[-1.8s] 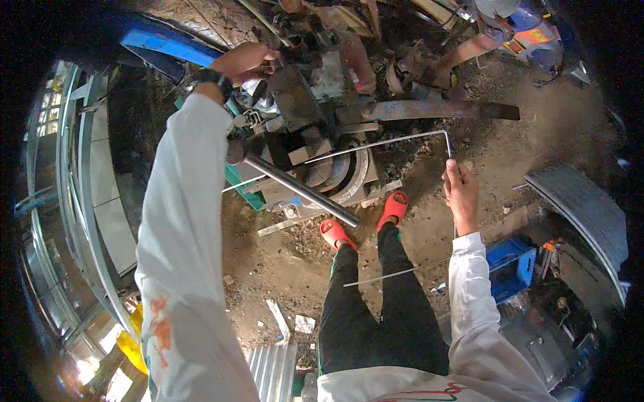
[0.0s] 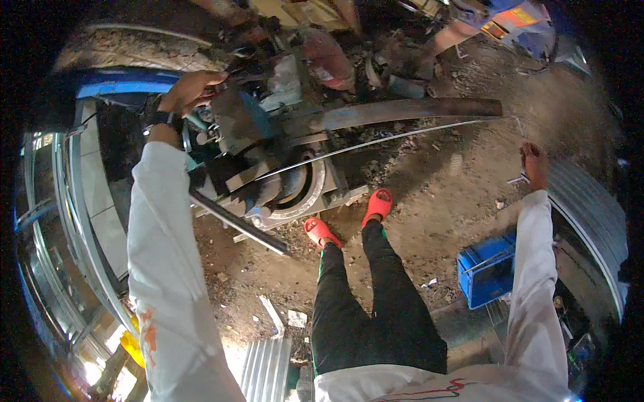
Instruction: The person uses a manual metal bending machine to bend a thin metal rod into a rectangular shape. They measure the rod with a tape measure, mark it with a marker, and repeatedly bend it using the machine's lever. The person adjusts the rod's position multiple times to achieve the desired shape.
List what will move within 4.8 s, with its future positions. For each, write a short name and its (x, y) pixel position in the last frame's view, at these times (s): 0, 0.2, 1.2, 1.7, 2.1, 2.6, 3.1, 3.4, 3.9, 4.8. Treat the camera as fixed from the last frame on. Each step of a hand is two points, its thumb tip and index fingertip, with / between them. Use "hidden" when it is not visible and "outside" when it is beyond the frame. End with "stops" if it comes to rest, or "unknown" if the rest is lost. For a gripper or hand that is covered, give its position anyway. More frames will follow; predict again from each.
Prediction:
thin bent metal rod: (387, 139) (406, 132) (400, 137) (395, 126) (391, 140) (394, 139) (407, 136) (410, 132) (390, 146) (391, 141)
left hand: (225, 73)/(220, 82) (215, 77)/(216, 78) (227, 83)/(219, 84) (219, 83)/(213, 90) (217, 77)/(211, 86) (222, 56)/(220, 74) (248, 64)/(233, 70) (473, 185)/(458, 167) (198, 97)/(190, 100) (203, 92)/(196, 89)
right hand: (521, 139)/(520, 152) (523, 133)/(520, 144) (537, 133)/(533, 140) (535, 130)/(532, 140) (536, 133)/(533, 142) (540, 134)/(536, 144) (521, 149)/(519, 145) (522, 136)/(517, 145) (520, 143)/(515, 150) (532, 146)/(524, 146)

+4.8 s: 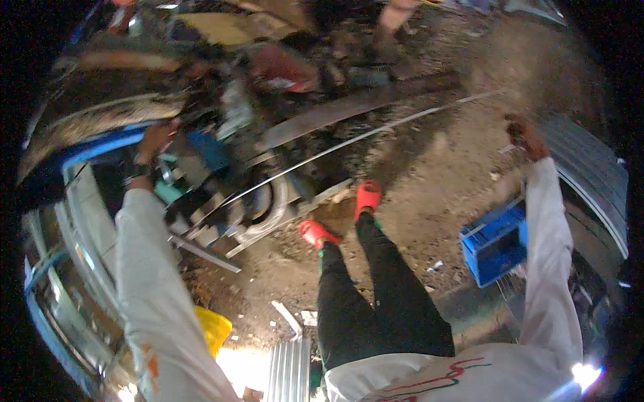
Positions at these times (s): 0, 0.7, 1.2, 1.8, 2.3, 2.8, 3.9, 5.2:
thin bent metal rod: (367, 135) (374, 141) (381, 137) (356, 126) (348, 93) stops
steel lever handle of the bending machine: (204, 253) (201, 244) (148, 229) (142, 220) stops
black and yellow tape measure: outside outside outside outside outside outside outside (438, 194)
left hand: (173, 129)/(168, 126) (208, 264)/(230, 243) (137, 214)/(134, 215) (133, 218)/(126, 207) (182, 242)/(156, 236) (261, 306)/(252, 291) (323, 240)/(310, 221) (455, 214)/(426, 175)
right hand: (512, 117)/(504, 118) (514, 112)/(507, 117) (516, 106)/(511, 107) (525, 103)/(518, 106) (462, 289)/(462, 287) (403, 299)/(403, 294) outside (468, 171)/(462, 171)

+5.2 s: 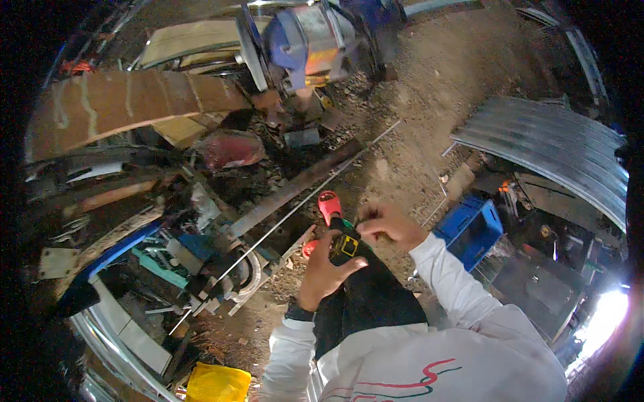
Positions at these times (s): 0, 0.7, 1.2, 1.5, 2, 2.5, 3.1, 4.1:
thin bent metal rod: (307, 199) (315, 176) (312, 181) (310, 181) (310, 177) (309, 178) (313, 176) (316, 173)
black and yellow tape measure: (345, 247) (248, 254) (240, 263) (236, 264) (240, 254) (241, 250) (247, 246) (248, 240)
left hand: (361, 257)/(338, 234) (260, 263)/(252, 248) (245, 272)/(240, 265) (238, 276)/(231, 270) (238, 272)/(230, 267) (238, 272)/(232, 265) (239, 274)/(233, 265) (241, 272)/(234, 259)
right hand: (363, 225)/(364, 222) (412, 116)/(412, 118) (418, 115)/(419, 117) (416, 110)/(417, 110) (417, 110)/(417, 111) (419, 110)/(419, 112) (422, 113)/(421, 115) (426, 110)/(424, 111)

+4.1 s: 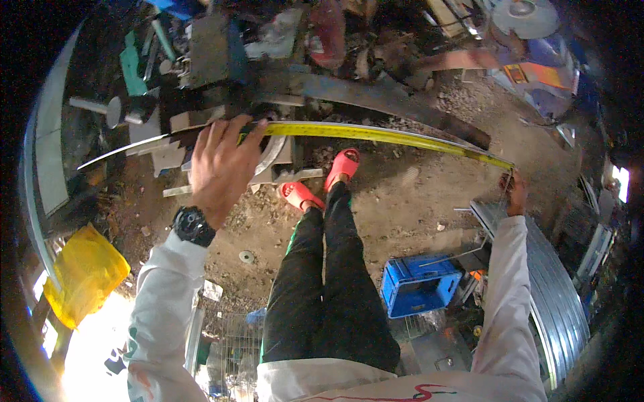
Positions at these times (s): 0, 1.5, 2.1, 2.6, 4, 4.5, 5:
thin bent metal rod: (377, 127) (400, 148) (331, 128) stops
black and yellow tape measure: (247, 133) (241, 138) (236, 141) (239, 145) (240, 140) (249, 135) (254, 132)
white marker pen: hidden (543, 69) (539, 69) (560, 74) (396, 124) (364, 110) (426, 169)
left hand: (248, 151)/(257, 125) (234, 152)/(243, 135) (239, 149)/(244, 135) (238, 155)/(243, 139) (245, 151)/(254, 127) (251, 160)/(258, 131) (263, 160)/(267, 128)
right hand: (512, 167)/(507, 166) (495, 168)/(496, 158) (567, 64)/(571, 68) (571, 63)/(569, 65) (404, 98)/(380, 75) (321, 114)/(322, 107) (389, 160)/(380, 150)

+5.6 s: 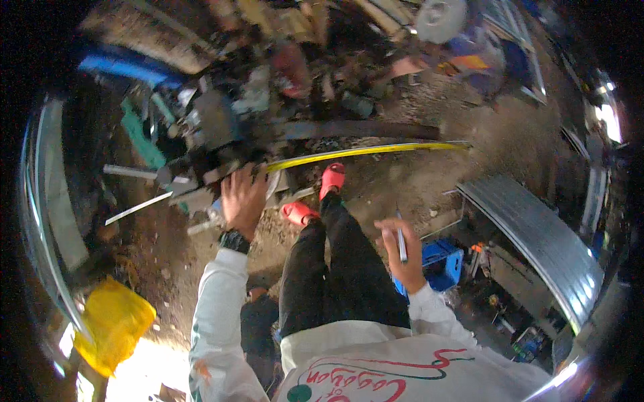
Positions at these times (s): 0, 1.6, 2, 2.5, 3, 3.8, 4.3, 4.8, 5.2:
thin bent metal rod: (367, 148) (368, 149) (354, 155) stops
white marker pen: (401, 239) (476, 150) (471, 139) (315, 147) (318, 147) (315, 148) (315, 149) (335, 162) (336, 158)
right hand: (385, 236)/(385, 226) (466, 145)/(468, 140) (465, 131)/(465, 122) (300, 160)/(300, 154) (300, 157)/(304, 152) (299, 157)/(303, 154) (298, 159)/(302, 155) (318, 159)/(316, 147) (320, 154)/(317, 143)

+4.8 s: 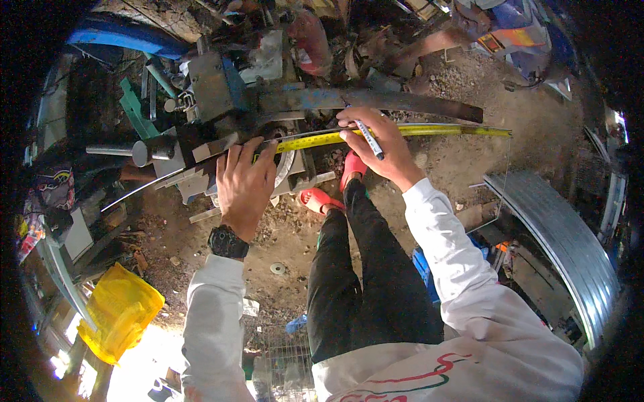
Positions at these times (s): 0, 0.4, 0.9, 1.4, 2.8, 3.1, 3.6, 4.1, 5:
black and yellow tape measure: (260, 153) (270, 154) (284, 135) (286, 133) (282, 134) (284, 134) (284, 134) (287, 133) (287, 129)
white marker pen: (368, 139) (370, 134) (364, 130) (371, 119) (378, 125) (379, 129) (376, 128) (383, 127) (388, 124)
left hand: (269, 160)/(271, 143) (283, 156)/(278, 142) (293, 135)/(288, 131) (297, 136)/(292, 128) (292, 134)/(288, 130) (297, 133)/(290, 130) (294, 133)/(288, 130) (297, 131)/(293, 126) (300, 130)/(296, 115)
right hand: (346, 134)/(345, 118) (349, 128)/(346, 113) (345, 123)/(345, 110) (351, 120)/(347, 107) (358, 125)/(355, 113) (359, 127)/(358, 117) (355, 127)/(355, 118) (359, 127)/(359, 118) (362, 123)/(365, 115)

